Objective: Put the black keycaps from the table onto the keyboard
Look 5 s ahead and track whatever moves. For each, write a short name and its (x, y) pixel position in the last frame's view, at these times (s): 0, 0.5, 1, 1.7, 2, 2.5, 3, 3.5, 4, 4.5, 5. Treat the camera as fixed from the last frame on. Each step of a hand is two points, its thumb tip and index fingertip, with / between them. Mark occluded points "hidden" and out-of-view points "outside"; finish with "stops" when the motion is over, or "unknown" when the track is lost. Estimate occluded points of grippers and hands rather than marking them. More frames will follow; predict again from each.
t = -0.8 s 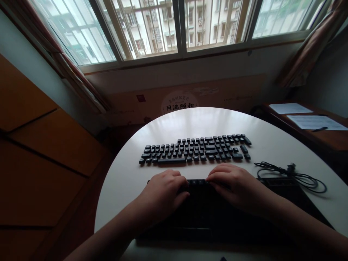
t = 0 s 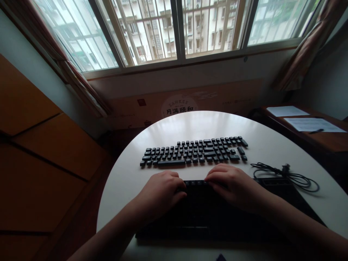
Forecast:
black keycap: (179, 144) (179, 144) (179, 144) (179, 144) (179, 144) (179, 144) (179, 144) hidden hidden hidden (192, 174)
left hand: (183, 195)/(184, 193) (182, 196)/(181, 197) (179, 188)/(181, 188) (179, 190)/(177, 190) (182, 191)/(179, 192) (184, 146)/(180, 148) (178, 138)/(177, 139) (179, 143)/(178, 143) (178, 142)/(177, 138) (178, 141)/(176, 138) (184, 173)/(189, 174)

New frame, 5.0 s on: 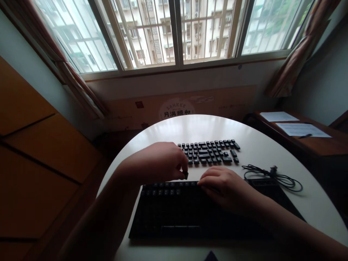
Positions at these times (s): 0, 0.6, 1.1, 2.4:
left hand: (177, 173)/(183, 175) (180, 192)/(183, 193) (181, 195)/(179, 200) (180, 194)/(180, 198)

